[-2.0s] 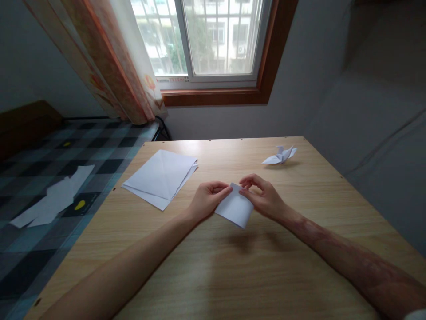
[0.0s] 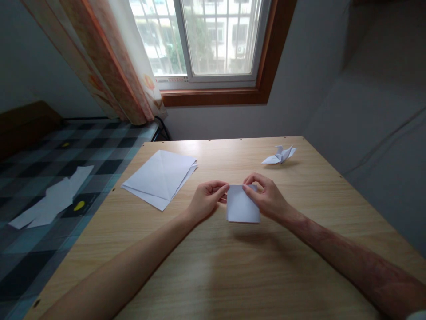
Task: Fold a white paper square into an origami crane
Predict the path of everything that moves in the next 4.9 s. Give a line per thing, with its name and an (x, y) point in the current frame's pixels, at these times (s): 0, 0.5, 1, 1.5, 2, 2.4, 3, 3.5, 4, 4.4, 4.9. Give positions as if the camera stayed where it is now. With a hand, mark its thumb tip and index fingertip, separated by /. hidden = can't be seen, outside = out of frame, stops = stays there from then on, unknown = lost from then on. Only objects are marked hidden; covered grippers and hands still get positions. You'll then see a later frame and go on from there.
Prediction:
white folded paper square: (243, 204) (243, 206) (242, 207) (241, 208) (246, 201) (242, 192) stops
left hand: (232, 187)/(231, 189) (232, 190)/(232, 188) (234, 191)/(233, 190) (235, 191)/(234, 191) (239, 197)/(237, 201) (236, 193)/(235, 196) (233, 190)/(233, 192) (233, 191)/(233, 193) (234, 192)/(232, 198) (233, 192)/(234, 195) (235, 192)/(233, 193)
right hand: (244, 186)/(247, 191) (244, 187)/(247, 191) (245, 189)/(247, 193) (238, 189)/(241, 193) (245, 182)/(249, 187) (245, 179)/(251, 174) (249, 176)/(250, 170) (252, 181)/(263, 188) (257, 181)/(264, 186) (255, 179)/(253, 174) (250, 181)/(251, 178)

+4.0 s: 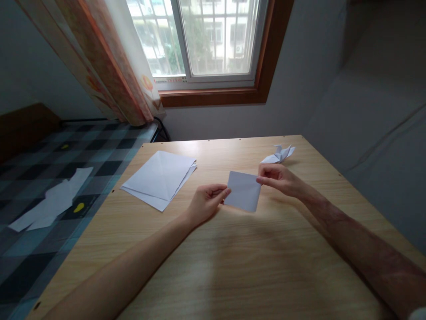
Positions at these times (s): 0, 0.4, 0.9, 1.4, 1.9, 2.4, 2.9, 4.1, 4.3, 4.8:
white folded paper square: (242, 191) (240, 190) (241, 190) (238, 200) (238, 202) (237, 202) (234, 196) (231, 193) stops
left hand: (233, 192)/(232, 198) (232, 192)/(233, 195) (234, 192)/(232, 193) (230, 186)/(229, 188) (231, 187)/(230, 190) (229, 186)/(228, 189) (225, 182)/(225, 184) (222, 179)/(222, 182) (222, 178)/(221, 181) (220, 177)/(219, 180)
right hand: (256, 180)/(263, 185) (254, 178)/(252, 173) (250, 181)/(250, 178) (244, 188)/(244, 184) (243, 188)/(241, 186) (242, 188)/(240, 185) (242, 182)/(239, 188) (238, 194)/(233, 192) (238, 195)/(232, 192) (238, 200)/(234, 198)

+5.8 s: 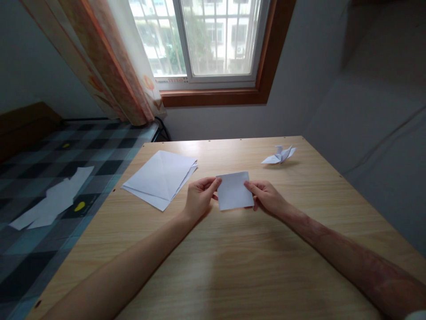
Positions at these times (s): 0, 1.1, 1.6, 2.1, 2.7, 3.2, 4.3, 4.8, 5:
white folded paper square: (235, 191) (237, 189) (239, 187) (236, 184) (234, 178) (233, 174) (235, 191) stops
left hand: (224, 180)/(223, 183) (230, 186)/(229, 192) (235, 195)/(236, 188) (232, 191)/(233, 189) (225, 182)/(224, 179) (229, 186)/(228, 181) (230, 188)/(232, 187) (226, 183)/(227, 193) (227, 184)/(228, 194)
right hand: (244, 184)/(247, 198) (245, 182)/(242, 182) (243, 185)/(245, 182) (243, 184)/(243, 183) (242, 186)/(244, 180) (248, 179)/(248, 179) (247, 180)/(245, 189) (247, 179)/(250, 190) (249, 178)/(249, 189)

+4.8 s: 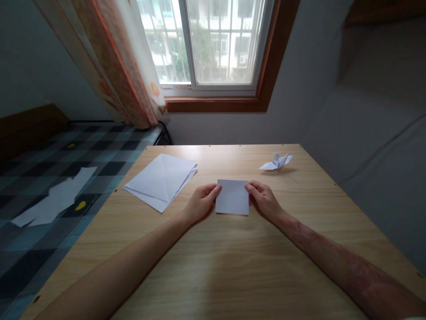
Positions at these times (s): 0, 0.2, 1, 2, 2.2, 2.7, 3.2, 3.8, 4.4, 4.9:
left hand: (224, 187)/(224, 197) (225, 188)/(225, 198) (223, 187)/(224, 193) (223, 187)/(223, 193) (226, 190)/(222, 197) (222, 186)/(221, 193) (221, 184)/(222, 192) (221, 185)/(225, 191) (229, 196)/(227, 191) (226, 191)/(223, 191)
right hand: (244, 184)/(246, 195) (245, 183)/(246, 193) (242, 186)/(242, 190) (244, 186)/(244, 193) (244, 186)/(244, 193) (243, 187)/(245, 181) (242, 187)/(243, 184) (244, 186)/(245, 184) (242, 190)/(243, 182) (243, 191)/(241, 191)

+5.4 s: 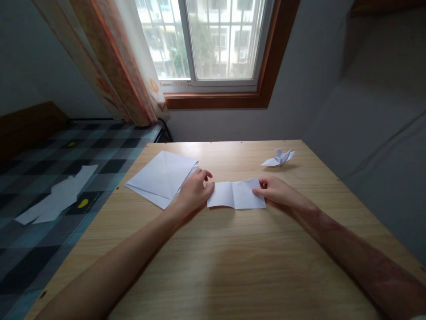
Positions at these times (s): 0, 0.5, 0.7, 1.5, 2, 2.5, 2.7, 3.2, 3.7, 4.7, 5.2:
white folded paper square: (236, 195) (239, 198) (241, 197) (236, 196) (236, 193) (237, 194) (237, 195) (237, 192) (226, 184) (236, 181) (235, 182)
left hand: (213, 183)/(212, 179) (229, 202)/(232, 201) (235, 210)/(240, 196) (228, 209)/(231, 186) (226, 201)/(230, 188) (226, 202)/(233, 198) (226, 202)/(233, 197) (228, 200)/(232, 198) (237, 215)/(235, 197) (224, 197)/(227, 199) (220, 183)/(215, 180)
right hand: (255, 191)/(257, 195) (254, 191)/(259, 193) (254, 190)/(252, 174) (244, 195)/(245, 176) (248, 190)/(248, 180) (245, 193)/(250, 180) (248, 190)/(249, 178) (251, 187)/(251, 179) (247, 190)/(239, 187) (247, 193)/(240, 185) (252, 179)/(254, 175)

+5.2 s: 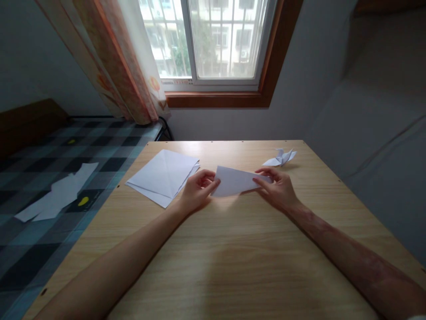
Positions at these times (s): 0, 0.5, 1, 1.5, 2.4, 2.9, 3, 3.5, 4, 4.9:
white folded paper square: (236, 181) (243, 191) (244, 197) (242, 193) (239, 195) (236, 197) stops
left hand: (221, 182)/(217, 179) (220, 180)/(212, 187) (234, 210)/(243, 201) (233, 206)/(238, 196) (232, 205)/(237, 187) (231, 205)/(235, 185) stops
right hand: (253, 179)/(255, 175) (254, 181)/(256, 167) (250, 187)/(251, 173) (250, 184)/(256, 173) (250, 191)/(238, 184) (249, 201)/(234, 184) (246, 202)/(233, 184) (242, 209)/(233, 187) stops

